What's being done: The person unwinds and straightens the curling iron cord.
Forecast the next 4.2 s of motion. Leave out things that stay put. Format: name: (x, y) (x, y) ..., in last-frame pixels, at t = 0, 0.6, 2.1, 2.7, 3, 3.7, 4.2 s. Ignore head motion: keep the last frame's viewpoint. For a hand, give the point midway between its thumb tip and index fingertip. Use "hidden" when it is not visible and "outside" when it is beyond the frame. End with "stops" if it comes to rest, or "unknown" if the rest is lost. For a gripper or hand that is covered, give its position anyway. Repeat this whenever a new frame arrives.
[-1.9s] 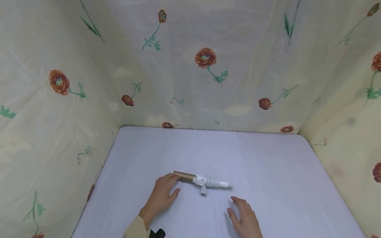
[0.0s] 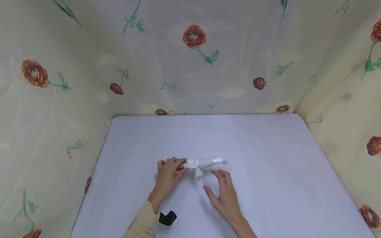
white and gold curling iron with cord: (192, 164) (193, 167) (190, 177) (189, 178) (189, 177) (190, 172) (191, 172)
left hand: (195, 162) (196, 164) (193, 172) (191, 173) (192, 171) (195, 167) (195, 167)
right hand: (214, 174) (204, 168) (210, 159) (211, 162) (212, 167) (210, 174) (205, 179)

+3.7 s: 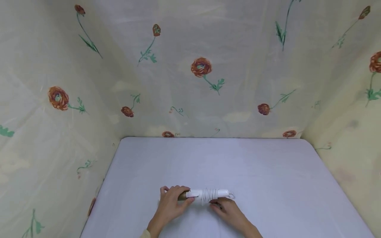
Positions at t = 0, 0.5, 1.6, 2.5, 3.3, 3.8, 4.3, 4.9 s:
white and gold curling iron with cord: (195, 194) (195, 195) (195, 192) (193, 193) (192, 194) (193, 195) (194, 197) (193, 205)
left hand: (200, 189) (200, 189) (200, 188) (198, 189) (198, 190) (198, 190) (198, 192) (197, 198)
right hand: (216, 198) (210, 203) (210, 206) (210, 203) (213, 196) (217, 183) (219, 180) (218, 185)

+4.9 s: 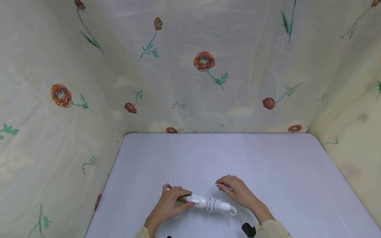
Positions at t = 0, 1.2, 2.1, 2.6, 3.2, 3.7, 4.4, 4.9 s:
white and gold curling iron with cord: (197, 201) (197, 192) (196, 187) (197, 188) (197, 188) (198, 189) (198, 197) (197, 197)
left hand: (201, 194) (201, 187) (200, 182) (202, 184) (202, 184) (203, 185) (202, 190) (202, 191)
right hand: (222, 181) (222, 193) (215, 198) (214, 197) (215, 195) (217, 191) (222, 176) (222, 174)

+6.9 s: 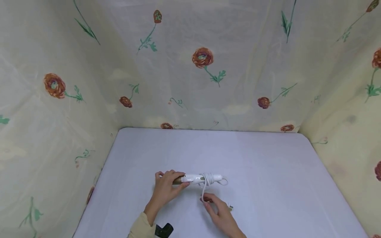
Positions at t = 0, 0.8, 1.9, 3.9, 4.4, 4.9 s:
right hand: (208, 193) (211, 188) (216, 177) (214, 181) (212, 186) (219, 187)

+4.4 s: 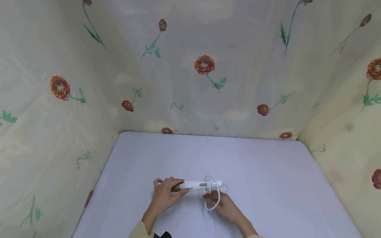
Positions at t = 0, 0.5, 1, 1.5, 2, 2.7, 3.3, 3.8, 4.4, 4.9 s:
white and gold curling iron with cord: (189, 185) (188, 184) (189, 185) (188, 187) (189, 187) (191, 192) (190, 198) (190, 197) (190, 192) (188, 186)
left hand: (195, 181) (193, 180) (194, 181) (193, 183) (194, 183) (196, 188) (196, 191) (195, 191) (195, 187) (193, 182)
right hand: (212, 191) (218, 192) (215, 196) (212, 199) (217, 194) (221, 179) (216, 176) (213, 181) (214, 189) (208, 201)

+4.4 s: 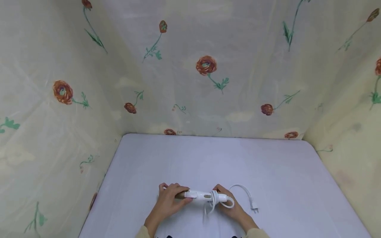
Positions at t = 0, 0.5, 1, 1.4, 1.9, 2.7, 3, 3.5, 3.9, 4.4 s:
white and gold curling iron with cord: (193, 194) (191, 188) (192, 187) (192, 187) (191, 190) (191, 192) stops
right hand: (218, 190) (212, 203) (212, 209) (211, 209) (214, 206) (221, 186) (222, 179) (222, 175) (222, 172) (222, 178)

